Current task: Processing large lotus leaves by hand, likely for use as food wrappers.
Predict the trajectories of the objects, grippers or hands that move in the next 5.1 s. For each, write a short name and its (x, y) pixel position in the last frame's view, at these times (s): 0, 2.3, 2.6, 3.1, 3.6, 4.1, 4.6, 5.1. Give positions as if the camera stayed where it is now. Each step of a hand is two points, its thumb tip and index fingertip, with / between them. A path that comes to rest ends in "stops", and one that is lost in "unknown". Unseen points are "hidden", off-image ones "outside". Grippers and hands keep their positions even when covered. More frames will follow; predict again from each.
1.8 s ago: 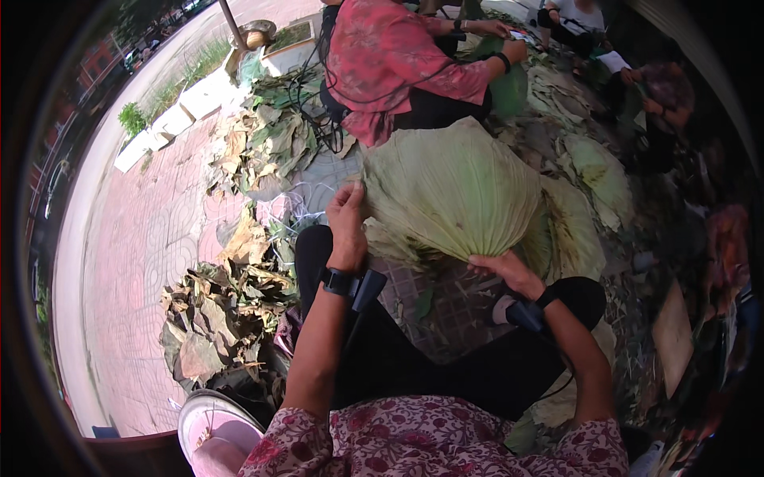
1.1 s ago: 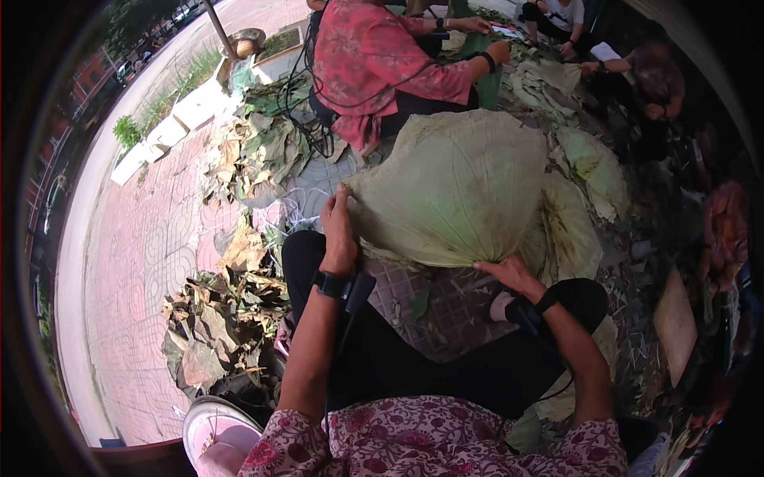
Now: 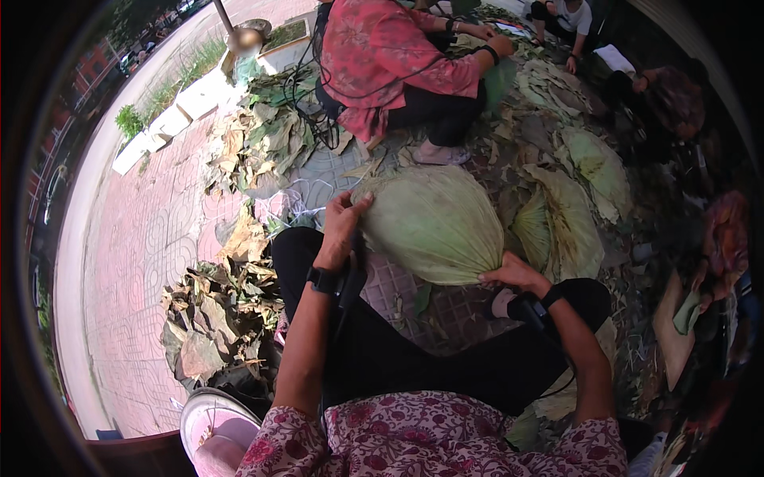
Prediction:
pale green pleated lotus leaf: (432, 224) (435, 177) (424, 152) (424, 164) (423, 173) (427, 167) (428, 173) (429, 174)
left hand: (365, 192)/(363, 190) (464, 228)/(466, 240) (433, 194)/(442, 201) (437, 202)/(441, 210) (437, 203)/(439, 215) stops
right hand: (481, 277)/(481, 275) (500, 192)/(491, 192) (468, 196)/(463, 194) (458, 207)/(459, 207) (452, 212)/(451, 211) (448, 220)/(445, 216) (444, 227)/(441, 222) (443, 228)/(438, 223)

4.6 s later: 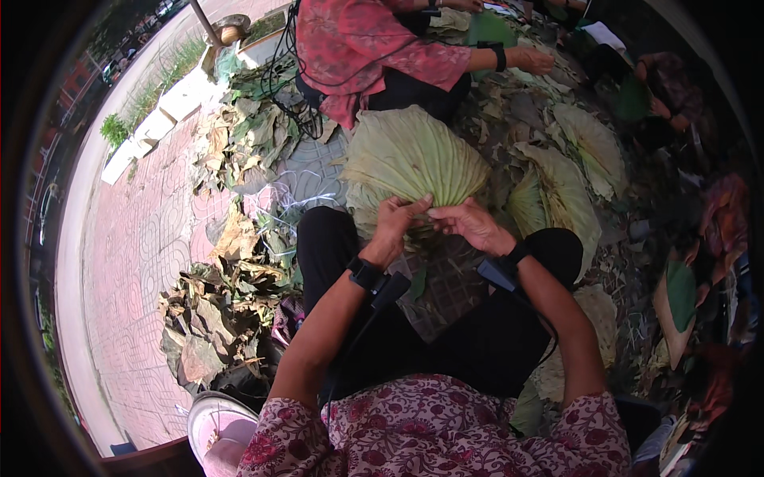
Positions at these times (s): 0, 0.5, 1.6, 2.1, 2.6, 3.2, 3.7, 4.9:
pale green pleated lotus leaf: (414, 157) (415, 158) (415, 177) (415, 178) (467, 176) (429, 158) (421, 199) (413, 198)
left hand: (428, 195)/(429, 203) (428, 193)/(428, 201) (426, 196)/(427, 204) (427, 195)/(425, 206) (361, 189)/(367, 196) (360, 199)/(368, 203) (366, 208)/(376, 211) (396, 222)/(394, 228)
right hand: (434, 212)/(431, 207) (433, 213)/(428, 208) (435, 213)/(430, 214) (435, 212)/(430, 214) (474, 209)/(471, 213) (426, 201)/(424, 202) (417, 225)/(409, 234) (475, 185)/(476, 193)

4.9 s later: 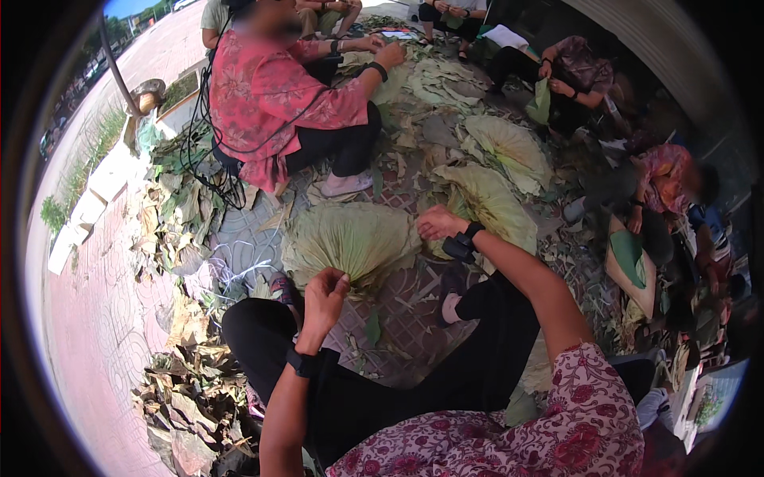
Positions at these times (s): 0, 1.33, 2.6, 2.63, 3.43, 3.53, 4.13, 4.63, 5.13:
green lotus leaf with pale underside: (495, 203) (495, 203) (496, 209) (496, 210) (492, 213) (495, 213) (494, 208) (404, 207) (407, 236)
left hand: (345, 277)/(344, 283) (391, 295)/(385, 290) (393, 300)/(388, 293) (392, 301)/(387, 293) (391, 304)/(385, 297) (392, 304)/(386, 297) (384, 303)/(380, 296) (362, 249)/(353, 249) (356, 244)/(344, 244)
right hand: (414, 219)/(416, 226) (486, 225)/(483, 208) (475, 245)/(480, 246) (475, 246)/(480, 246) (478, 260)/(461, 251) (472, 260)/(457, 252) (470, 222)/(463, 213) (460, 206)/(455, 201) (464, 198)/(456, 195)

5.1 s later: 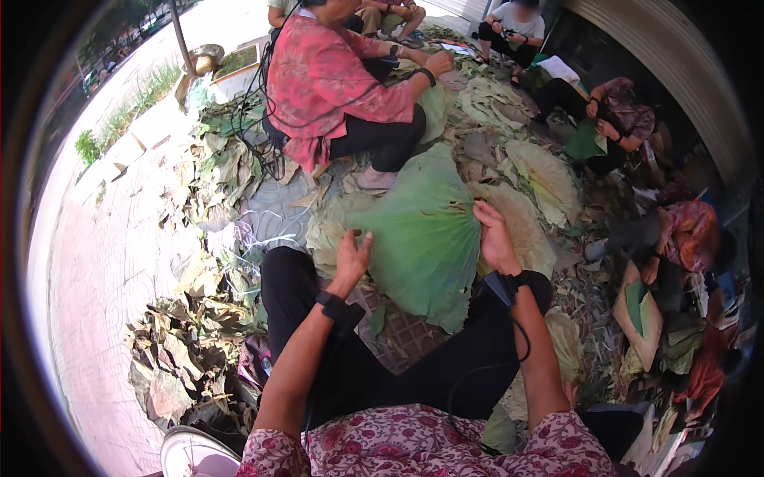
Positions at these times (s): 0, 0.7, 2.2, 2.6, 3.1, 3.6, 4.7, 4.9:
green lotus leaf with pale underside: (420, 236) (411, 230) (416, 243) (404, 252) (397, 264) (391, 262) (383, 257) (385, 257)
left hand: (371, 235)/(360, 233) (350, 220)/(353, 220) (380, 229)/(387, 241) (372, 227)/(383, 237) (378, 235)/(384, 246) (371, 235)/(373, 242) (364, 234)/(367, 235) (362, 233)/(364, 234)
right hand: (478, 208)/(471, 204) (476, 213)/(471, 219) (435, 235)/(431, 224) (411, 244)/(409, 234) (394, 248)/(398, 244) (399, 248)/(397, 240) (406, 242)/(406, 237) (409, 244)/(409, 239)

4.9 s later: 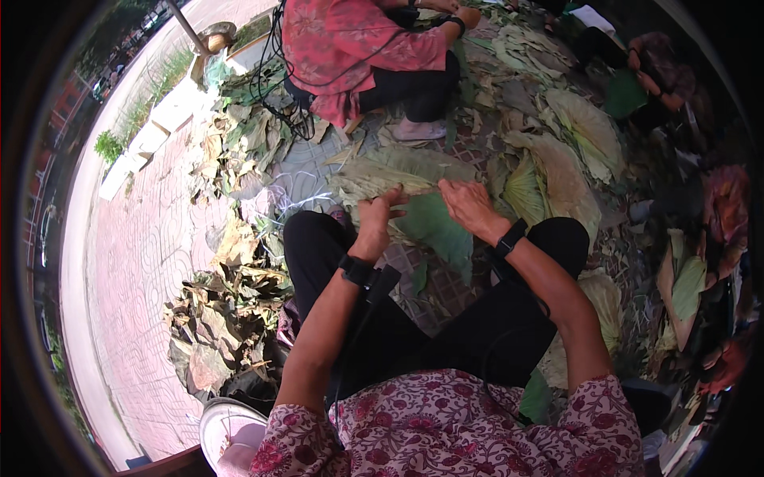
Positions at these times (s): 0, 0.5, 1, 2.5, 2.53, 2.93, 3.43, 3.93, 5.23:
green lotus leaf with pale underside: (424, 212) (432, 221) (440, 223) (403, 220) (403, 222) (406, 218) (382, 205) (390, 195) (400, 189)
left hand: (398, 187)/(399, 188) (420, 198)/(425, 200) (423, 197)/(429, 198) (398, 196)/(401, 202) (398, 194)/(403, 202) (410, 193)/(412, 206) (418, 198)/(421, 210) (407, 189)/(413, 200) (385, 182)/(400, 191)
right hand: (449, 197)/(448, 191) (454, 206)/(452, 199) (450, 208)/(449, 199) (412, 205)/(417, 199) (413, 205)/(418, 199) (419, 206)/(421, 195) (425, 200)/(427, 189) (422, 188)/(428, 183) (436, 194)/(427, 178)

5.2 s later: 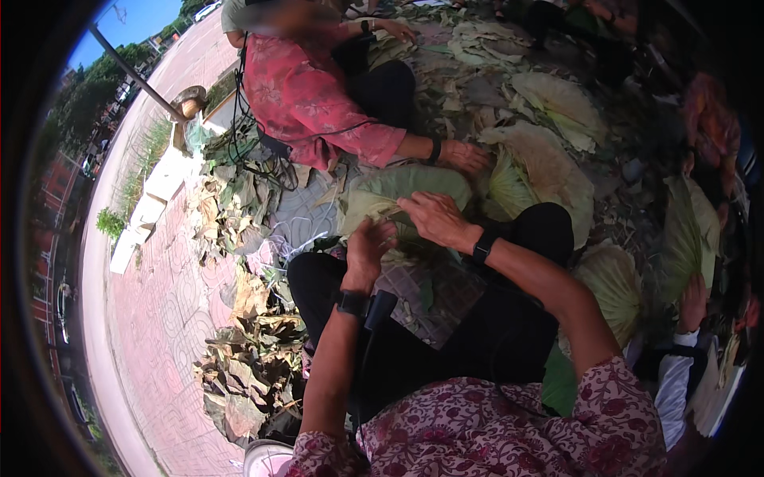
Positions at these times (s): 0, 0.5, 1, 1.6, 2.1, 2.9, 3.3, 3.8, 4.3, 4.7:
green lotus leaf with pale underside: (382, 217) (381, 222) (376, 229) (382, 228) (399, 232) (405, 230) (426, 228) (417, 187) (392, 178) (371, 182)
left hand: (367, 214)/(384, 218) (386, 215)/(395, 222) (392, 218)/(400, 225) (387, 217)/(391, 221) (404, 229)/(408, 236) (405, 233)/(407, 241) (436, 273)/(433, 277) (430, 274)/(412, 247) (404, 233)/(397, 220) (341, 214)/(349, 206)
right hand: (415, 214)/(403, 201) (417, 223)/(406, 211) (413, 227)/(402, 214) (417, 225)/(405, 210) (420, 216)/(416, 209) (417, 212)/(413, 205) (432, 184)/(435, 184) (427, 169)/(443, 182) (401, 185)/(402, 202) (434, 170)/(429, 182)

